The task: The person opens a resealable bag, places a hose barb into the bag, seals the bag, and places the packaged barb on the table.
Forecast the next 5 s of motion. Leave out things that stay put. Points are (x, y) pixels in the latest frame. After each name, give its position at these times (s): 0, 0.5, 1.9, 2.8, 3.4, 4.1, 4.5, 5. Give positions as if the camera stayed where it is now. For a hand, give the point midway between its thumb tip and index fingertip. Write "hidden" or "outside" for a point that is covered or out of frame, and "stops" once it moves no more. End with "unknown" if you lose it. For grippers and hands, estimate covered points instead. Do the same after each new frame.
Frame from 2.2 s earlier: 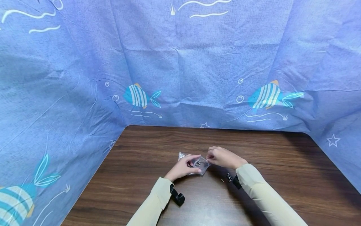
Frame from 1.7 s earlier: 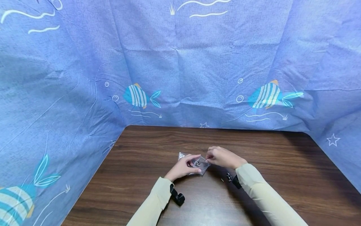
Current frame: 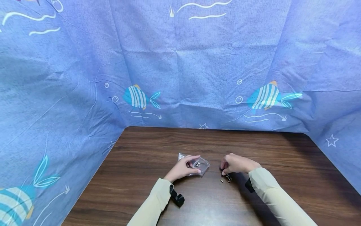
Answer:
small metal hose barb: (222, 181) (222, 181) (222, 181) (221, 179) (218, 174) (207, 160) (203, 159) hidden
right hand: (223, 174) (223, 176) (220, 176) (221, 180) (219, 175) (208, 164) (204, 162) (204, 162)

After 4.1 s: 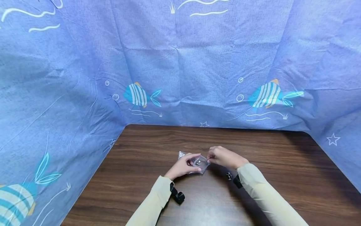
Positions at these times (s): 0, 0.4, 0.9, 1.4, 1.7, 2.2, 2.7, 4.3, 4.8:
right hand: (209, 162) (205, 161) (204, 161) (203, 160) (204, 161) (214, 164) (224, 170) (229, 174) (229, 174)

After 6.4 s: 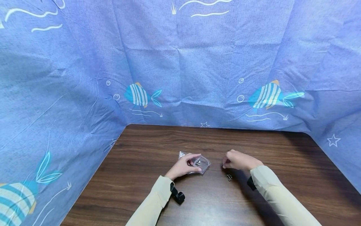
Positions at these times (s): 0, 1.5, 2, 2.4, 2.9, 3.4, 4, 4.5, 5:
small metal hose barb: (223, 167) (206, 159) (205, 158) hidden hidden hidden hidden hidden hidden
right hand: (225, 168) (207, 162) (206, 162) (209, 163) (218, 168) (226, 175) stops

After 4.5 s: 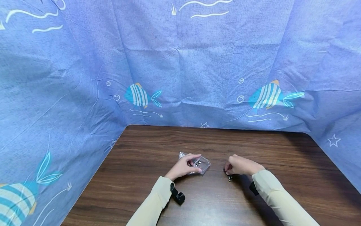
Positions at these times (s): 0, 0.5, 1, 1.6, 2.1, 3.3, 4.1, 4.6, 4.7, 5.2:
small metal hose barb: (227, 174) (226, 174) (225, 172) (218, 165) (212, 162) (206, 158) hidden hidden hidden hidden
right hand: (227, 176) (227, 175) (226, 173) (219, 166) (214, 164) (208, 162) (214, 167) (224, 174) (226, 175) (232, 179)

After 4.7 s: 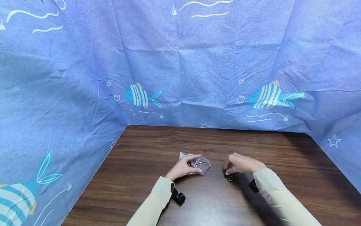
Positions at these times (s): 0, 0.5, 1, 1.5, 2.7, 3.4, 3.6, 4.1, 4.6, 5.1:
small metal hose barb: (231, 177) (232, 177) (231, 177) (230, 176) (215, 162) (208, 160) (207, 160) (204, 159) hidden hidden
right hand: (226, 175) (232, 179) (233, 179) (232, 177) (217, 164) (210, 163) (208, 163) (206, 163) (206, 163) (213, 167)

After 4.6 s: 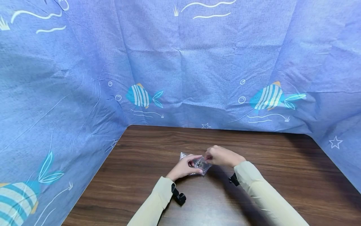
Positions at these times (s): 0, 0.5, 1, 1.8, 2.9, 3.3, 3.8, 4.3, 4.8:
small metal hose barb: (230, 180) (230, 180) (230, 180) (230, 179) (228, 176) (225, 171) (219, 165) (212, 161) (208, 159)
right hand: (207, 164) (214, 167) (224, 174) (232, 180) (230, 177) (227, 172) (221, 166) (215, 163) (210, 162)

